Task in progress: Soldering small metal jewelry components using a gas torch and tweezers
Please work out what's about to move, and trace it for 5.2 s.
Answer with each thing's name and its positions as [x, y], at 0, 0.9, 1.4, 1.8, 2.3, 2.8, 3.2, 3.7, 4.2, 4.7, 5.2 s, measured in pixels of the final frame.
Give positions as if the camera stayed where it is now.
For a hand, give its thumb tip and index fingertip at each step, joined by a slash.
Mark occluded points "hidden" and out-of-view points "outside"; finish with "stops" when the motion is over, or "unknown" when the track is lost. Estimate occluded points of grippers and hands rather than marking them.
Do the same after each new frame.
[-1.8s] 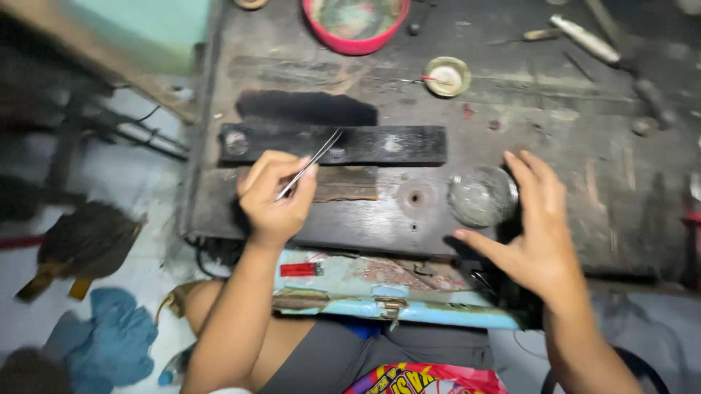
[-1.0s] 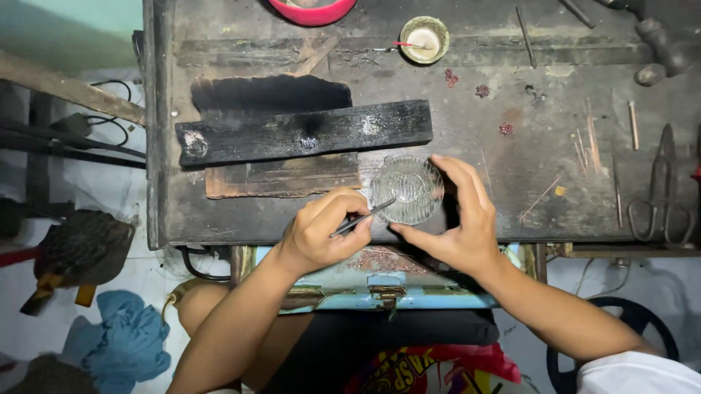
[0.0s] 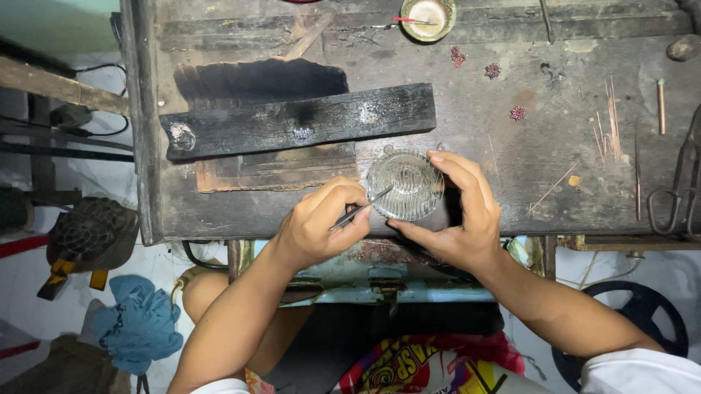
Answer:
metal tweezers: [363, 207] [278, 183] [256, 166] [259, 165] [260, 163] [260, 163] [261, 163] [260, 162] [343, 198] [349, 195] [344, 201]
round ribbed glass dish: [405, 186] [407, 185] [408, 183] [408, 182] [409, 182] [409, 182] [410, 181] [411, 181] [426, 173] [462, 163] [465, 159]
left hand: [369, 206]/[365, 205] [283, 180]/[277, 184] [253, 163]/[246, 165] [258, 162]/[250, 164] [258, 160]/[251, 164] [259, 161]/[251, 163] [259, 160]/[250, 163] [260, 160]/[249, 163] [340, 201]/[336, 205] [342, 212]/[341, 208] [53, 163]/[44, 151]
right hand: [392, 215]/[434, 162] [392, 219]/[436, 162] [392, 221]/[435, 160] [391, 221]/[435, 161] [392, 221]/[433, 162] [392, 221]/[433, 162] [391, 221]/[433, 164] [391, 221]/[433, 164] [409, 208]/[459, 154] [432, 192]/[498, 142] [454, 291]/[475, 265]

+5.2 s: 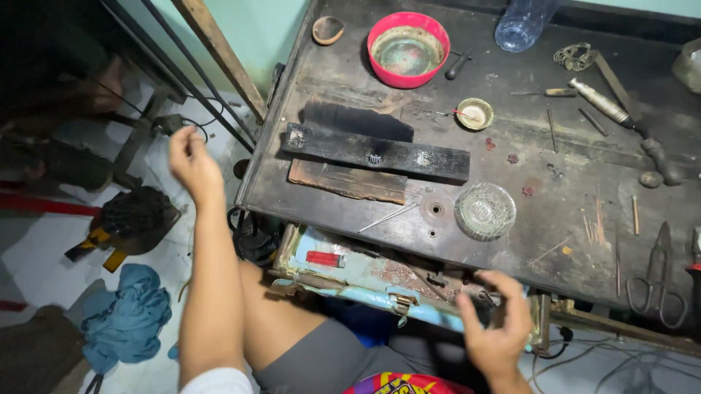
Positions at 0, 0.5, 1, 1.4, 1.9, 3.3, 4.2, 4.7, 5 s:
metal tweezers: [389, 217] [389, 217] [389, 217] [389, 217] [389, 217] [389, 217] [420, 256] [440, 184] [414, 160]
gas torch with bent nozzle: hidden [155, 165] [222, 256] [340, 223] [401, 255] [322, 235] [349, 237] stops
left hand: [195, 138]/[194, 128] [181, 203]/[187, 197] [295, 294]/[297, 291] [332, 261]/[333, 254] [341, 257]/[334, 252] [323, 273]/[315, 251] [344, 271]/[343, 261] stops
right hand: [463, 295]/[483, 277] [387, 331]/[386, 307] [316, 316]/[317, 301] [364, 287]/[351, 289] [399, 311]/[398, 282] [362, 287]/[355, 246] [410, 282]/[424, 272] [430, 206]/[435, 197] [422, 175]/[420, 167]

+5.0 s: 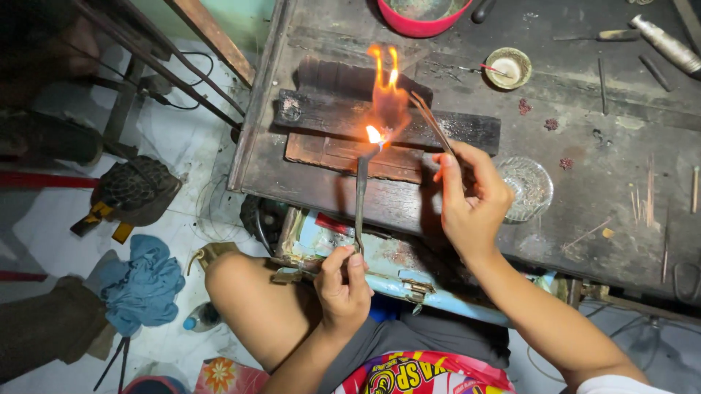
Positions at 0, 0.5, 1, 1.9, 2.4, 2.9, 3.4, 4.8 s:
metal tweezers: [438, 134] [429, 153] [428, 158] [429, 156] [426, 154] [428, 155] [427, 154] [423, 153]
right hand: [448, 156]/[446, 145] [434, 163]/[436, 164] [431, 163]/[434, 162] [434, 163]/[435, 159] [435, 161]/[435, 156] stops

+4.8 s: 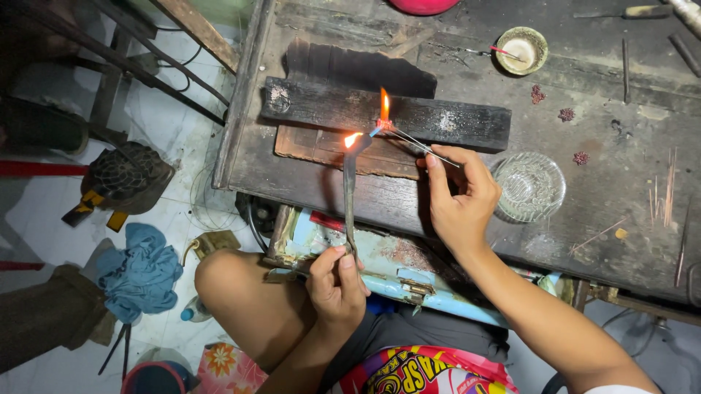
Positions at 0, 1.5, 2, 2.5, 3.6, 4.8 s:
metal tweezers: [424, 148] [425, 148] [425, 149] [425, 148] [440, 147] [391, 190]
gas torch with bent nozzle: [349, 212] [354, 210] [354, 210] [354, 208] [357, 207] [194, 76]
left hand: [346, 262]/[344, 251] [348, 258]/[346, 247] [349, 258]/[348, 247] [349, 257]/[348, 246] [352, 252]/[350, 240] [183, 76]/[197, 62]
right hand: [433, 155]/[434, 151] [433, 156]/[435, 151] [434, 157]/[435, 152] [434, 156]/[436, 153] [449, 157]/[451, 153] [399, 197]/[413, 217]

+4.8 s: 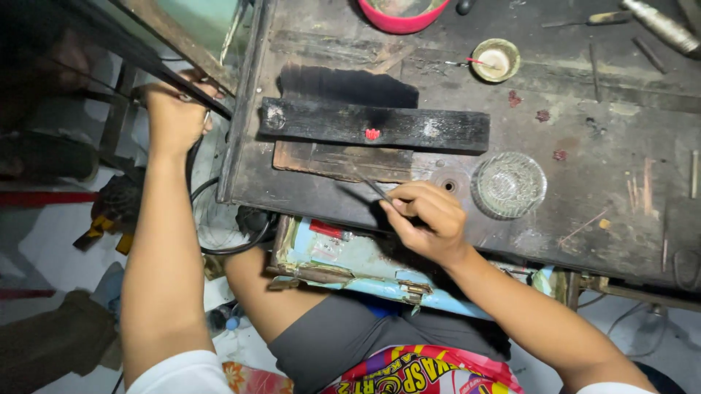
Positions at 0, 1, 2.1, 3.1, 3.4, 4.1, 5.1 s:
metal tweezers: [380, 193] [380, 210] [329, 121] [333, 122] [333, 120] [338, 120] [339, 121]
left hand: [187, 102]/[199, 88] [385, 217]/[392, 209] [317, 118]/[328, 120] [329, 122]/[334, 123] stops
right hand: [388, 199]/[401, 216] [390, 228]/[394, 236] [362, 226]/[379, 235] [369, 230]/[381, 240] stops

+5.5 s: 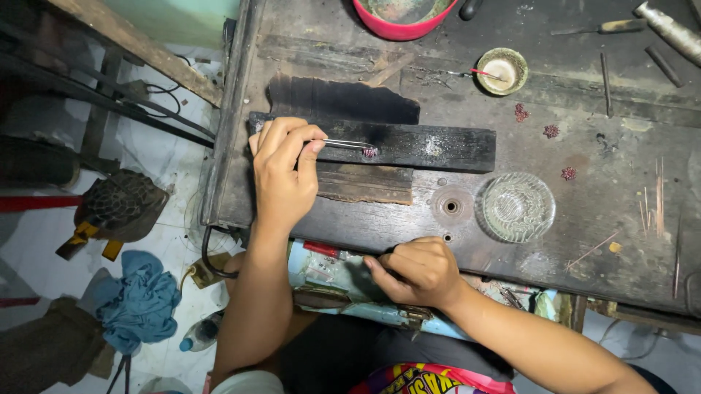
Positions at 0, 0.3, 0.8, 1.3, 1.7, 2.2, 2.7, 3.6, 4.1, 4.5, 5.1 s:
metal tweezers: [335, 142] [332, 143] [332, 142] [333, 142] [332, 142] [330, 141] [310, 128] [421, 238] stops
round ribbed glass dish: [515, 207] [515, 207] [515, 207] [515, 207] [515, 207] [515, 207] [515, 207] [466, 225] stops
left hand: [320, 139]/[324, 142] [316, 139]/[320, 142] [316, 139]/[321, 144] [316, 136]/[322, 143] [317, 137]/[322, 143] [315, 137]/[321, 142] [305, 139]/[297, 138] [430, 236]/[421, 234] stops
right hand: [369, 259]/[382, 270] [369, 260]/[383, 269] [369, 259]/[382, 268] [368, 260]/[383, 268] [369, 260]/[382, 268] [369, 261]/[384, 270] [382, 265]/[392, 275] [443, 260]/[500, 196] [440, 261]/[499, 207] stops

